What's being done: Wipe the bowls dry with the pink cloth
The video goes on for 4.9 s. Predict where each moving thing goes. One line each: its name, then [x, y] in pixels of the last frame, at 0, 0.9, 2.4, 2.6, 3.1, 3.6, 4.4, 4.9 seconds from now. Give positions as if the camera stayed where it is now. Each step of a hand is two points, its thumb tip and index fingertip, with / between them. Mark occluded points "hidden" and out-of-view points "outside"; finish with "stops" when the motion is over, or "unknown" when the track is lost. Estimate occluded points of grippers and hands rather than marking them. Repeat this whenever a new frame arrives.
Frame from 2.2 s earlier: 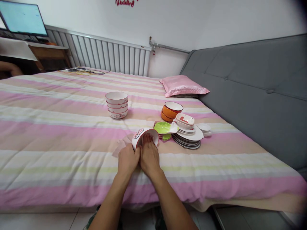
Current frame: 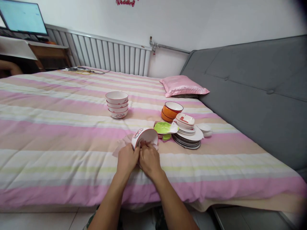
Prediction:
white bowl with red rim and cartoon print: [145, 137] [144, 137] [146, 137] [146, 137] [145, 138] [142, 139] [136, 137] [125, 136]
pink cloth: [153, 146] [152, 144] hidden hidden [142, 167] [141, 171] [151, 151] [152, 152]
left hand: [136, 146]/[134, 151] [135, 147]/[134, 150] [137, 147]/[134, 150] [137, 147]/[135, 150] [136, 147]/[134, 150] [132, 147]/[134, 152] [129, 147]/[131, 145] [122, 147]/[124, 144]
right hand: [141, 148]/[141, 140] [141, 148]/[139, 136] [144, 144]/[146, 134] [144, 145]/[146, 136] [142, 149]/[140, 152] [139, 156]/[133, 152] [161, 143]/[158, 139] unknown

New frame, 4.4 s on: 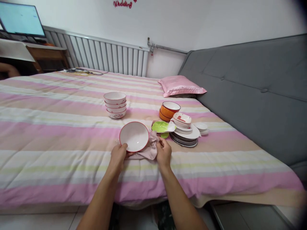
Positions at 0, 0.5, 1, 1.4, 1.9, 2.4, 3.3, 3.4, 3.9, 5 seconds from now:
white bowl with red rim and cartoon print: [134, 137] [123, 136] [126, 138] [136, 141] [138, 141] [136, 145] [140, 150] [139, 152] [139, 151] [138, 147]
pink cloth: [149, 149] [150, 151] [152, 152] [157, 151] [153, 148] [148, 157] [152, 167] [149, 169] [145, 169] [160, 150]
left hand: [127, 146]/[130, 145] [121, 146]/[122, 144] [121, 148]/[124, 146] [125, 148]/[129, 147] [130, 150]/[129, 142] [132, 151]/[132, 141] [135, 154]/[136, 143] [135, 155]/[136, 144] [131, 150]/[132, 143] [134, 160]/[130, 139]

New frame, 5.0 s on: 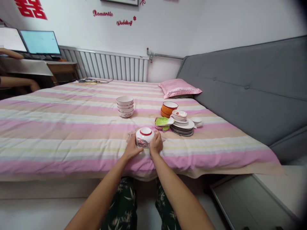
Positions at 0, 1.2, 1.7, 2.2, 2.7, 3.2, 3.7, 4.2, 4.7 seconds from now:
pink cloth: [162, 138] hidden [148, 136] [145, 134] [154, 146] [150, 138] stops

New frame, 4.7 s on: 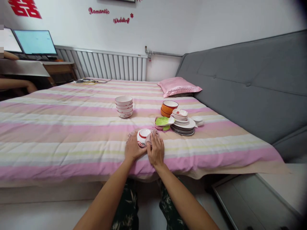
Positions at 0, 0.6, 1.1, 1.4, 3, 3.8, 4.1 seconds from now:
pink cloth: [149, 139] [150, 138] [150, 140] [148, 142] [154, 137] [155, 145] [156, 146]
right hand: [149, 143]/[151, 133] [147, 149]/[143, 142] [149, 147]/[147, 139] [150, 144]/[150, 138] [157, 137]/[154, 135] [156, 132]/[153, 135] [154, 130]/[152, 134]

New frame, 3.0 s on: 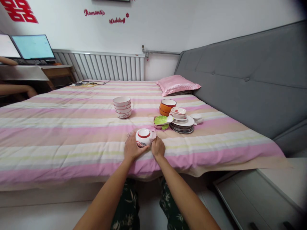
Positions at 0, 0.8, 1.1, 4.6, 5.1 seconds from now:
white bowl with red rim and cartoon print: hidden [145, 138] [144, 137] [138, 132] [137, 133]
pink cloth: [153, 137] [154, 144] [155, 145] [156, 135] [135, 135]
right hand: [156, 137]/[153, 135] [154, 131]/[152, 135] [153, 129]/[151, 134] [158, 123]/[158, 124] [135, 131]/[131, 128]

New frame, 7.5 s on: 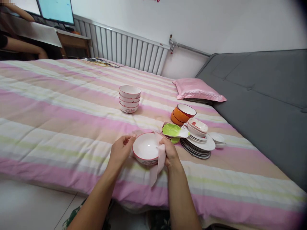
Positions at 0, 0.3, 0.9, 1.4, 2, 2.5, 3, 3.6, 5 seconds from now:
white bowl with red rim and cartoon print: [147, 149] [150, 146] [145, 140] [144, 142] [144, 145] [143, 143] [142, 141] [144, 142] [148, 136]
pink cloth: [158, 159] [157, 158] [157, 156] [155, 159] [152, 160] [150, 162] [151, 160] [149, 164] [149, 160]
left hand: [136, 135]/[135, 140] [142, 137]/[144, 146] [145, 142]/[143, 136] [139, 147]/[139, 133] [138, 150]/[139, 129] [137, 147]/[137, 129] [134, 144]/[134, 128] [138, 148]/[138, 127] [150, 143]/[142, 135]

